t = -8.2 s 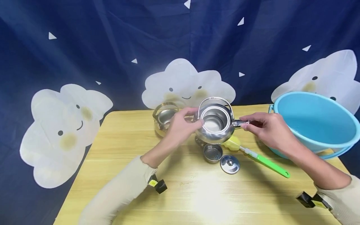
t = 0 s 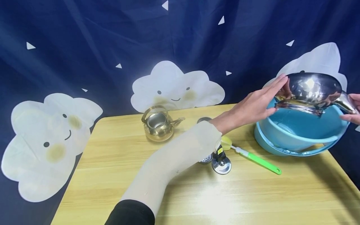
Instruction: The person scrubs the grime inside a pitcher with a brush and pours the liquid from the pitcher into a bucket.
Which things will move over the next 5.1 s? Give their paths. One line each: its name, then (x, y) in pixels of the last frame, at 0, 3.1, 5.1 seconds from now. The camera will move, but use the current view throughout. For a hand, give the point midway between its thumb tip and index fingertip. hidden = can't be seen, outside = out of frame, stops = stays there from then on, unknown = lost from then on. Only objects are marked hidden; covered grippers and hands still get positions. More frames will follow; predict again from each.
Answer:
silver steel teapot (pitcher): (308, 92) (304, 92) (277, 96)
left hand: (282, 92) (279, 93) (255, 91)
right hand: (346, 105) (346, 99) (324, 88)

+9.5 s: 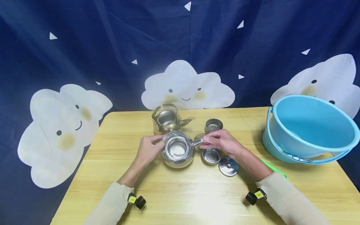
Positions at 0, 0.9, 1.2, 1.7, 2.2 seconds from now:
right hand: (203, 139) (202, 141) (203, 141) (208, 141) (214, 142)

